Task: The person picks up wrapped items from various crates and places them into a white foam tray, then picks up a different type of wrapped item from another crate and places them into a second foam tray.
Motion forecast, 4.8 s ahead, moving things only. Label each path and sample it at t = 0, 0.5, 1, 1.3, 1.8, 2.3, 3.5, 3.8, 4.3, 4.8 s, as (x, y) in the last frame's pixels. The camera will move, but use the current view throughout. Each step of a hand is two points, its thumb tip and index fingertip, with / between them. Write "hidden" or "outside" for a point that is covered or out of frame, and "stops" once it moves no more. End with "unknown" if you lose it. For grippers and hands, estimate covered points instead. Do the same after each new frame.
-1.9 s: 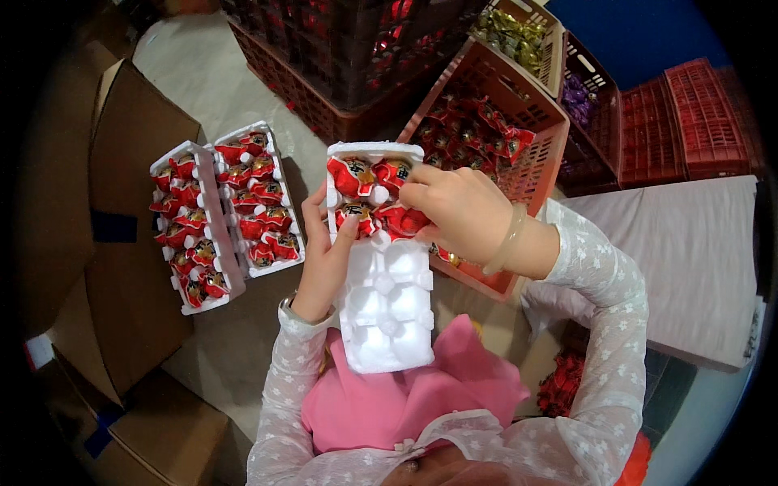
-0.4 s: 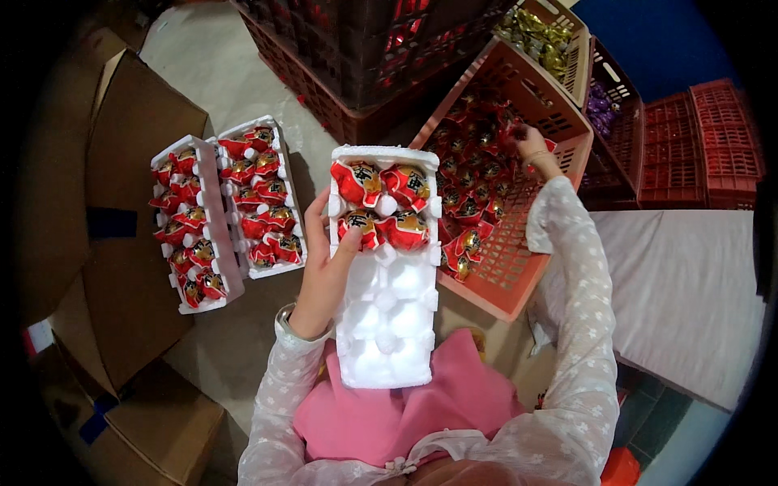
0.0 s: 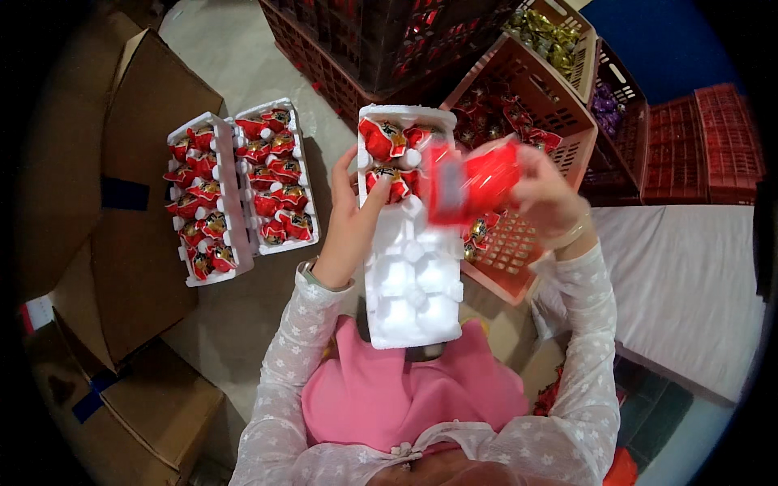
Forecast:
red and gold wrapped egg: (419, 182) (430, 182) (426, 184) (419, 180) (431, 187) (432, 182) (433, 185) (425, 183) (434, 188) (433, 182)
red and gold wrapped egg: (474, 181) (381, 240) (379, 232) (391, 233) (393, 235) (396, 229) (398, 229) (390, 230) (395, 234) (394, 224)
red and gold wrapped egg: hidden hidden hidden hidden hidden (514, 146) (434, 231) (437, 225) (442, 230) (442, 224)
left hand: (379, 182)/(357, 150) (372, 225)/(359, 183) (368, 221)/(359, 185) (374, 226)/(354, 183) (405, 245)/(359, 190) (405, 239)/(361, 187) (405, 239)/(363, 180) (404, 238)/(360, 180) (404, 249)/(364, 187) (406, 235)/(364, 174)
right hand: (507, 190)/(474, 153) (396, 238)/(397, 219) (392, 243)/(390, 223) (428, 196)/(419, 195) (462, 126)/(467, 89) (541, 137)/(520, 123) (441, 236)/(439, 216) (494, 134)/(489, 132) (472, 118)/(480, 84) (561, 127)/(533, 118)

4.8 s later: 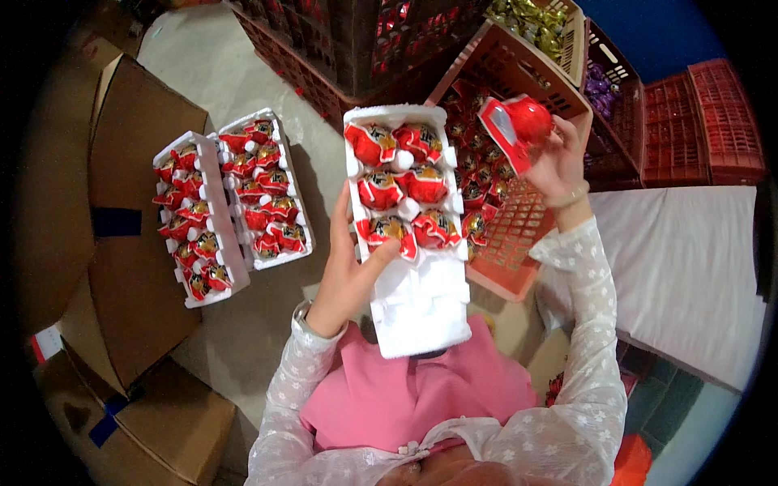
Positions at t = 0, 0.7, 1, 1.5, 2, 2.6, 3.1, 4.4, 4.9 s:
red and gold wrapped egg: (424, 185) (428, 177) (426, 177) (427, 177) (427, 181) (426, 177) (428, 173) (436, 173) (433, 178)
red and gold wrapped egg: (387, 232) (387, 224) (386, 225) (389, 225) (389, 232) (391, 226) (393, 221) (399, 221) (396, 229)
red and gold wrapped egg: (518, 126) (397, 274) (391, 271) (387, 274) (397, 276) (400, 270) (400, 265) (406, 267) (404, 271)
red and gold wrapped egg: hidden hidden hidden hidden hidden (514, 103) (465, 264) (450, 264) (447, 266)
left hand: (399, 243)/(352, 182) (398, 275)/(360, 216) (414, 282)/(358, 213) (400, 277)/(360, 217) (399, 283)/(352, 224) (401, 276)/(357, 216) (402, 269)/(361, 209) (405, 272)/(363, 211) (404, 279)/(363, 221)
right hand: (556, 116)/(526, 108) (412, 296)/(412, 272) (418, 287)/(413, 267) (409, 282)/(411, 269) (478, 123)/(470, 96) (543, 108)/(519, 97) (467, 287)/(469, 247) (496, 130)/(497, 121) (504, 102)/(510, 94)

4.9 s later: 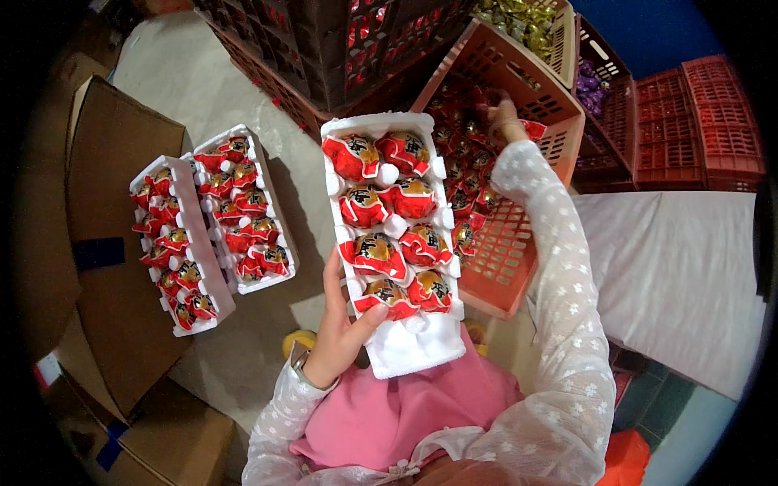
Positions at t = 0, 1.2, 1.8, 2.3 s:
white foam tray: (396, 245) (398, 222) (399, 222) (406, 217)
red and gold wrapped egg: (411, 197) (410, 167) (412, 164) (421, 162)
red and gold wrapped egg: (374, 254) (375, 217) (374, 215) (382, 217)
red and gold wrapped egg: (425, 244) (426, 210) (425, 208) (434, 209)
red and gold wrapped egg: (385, 298) (386, 265) (382, 262) (393, 265)
red and gold wrapped egg: (430, 290) (427, 250) (433, 257) (440, 259)
red and gold wrapped egg: (491, 102) (401, 315) (382, 309) (408, 311)
left hand: (385, 307)/(340, 246) (410, 325)/(351, 252) (389, 322)/(357, 258) (409, 326)/(358, 255)
right hand: (486, 102)/(492, 92) (415, 333)/(404, 297) (406, 327)/(394, 304) (497, 133)/(498, 127)

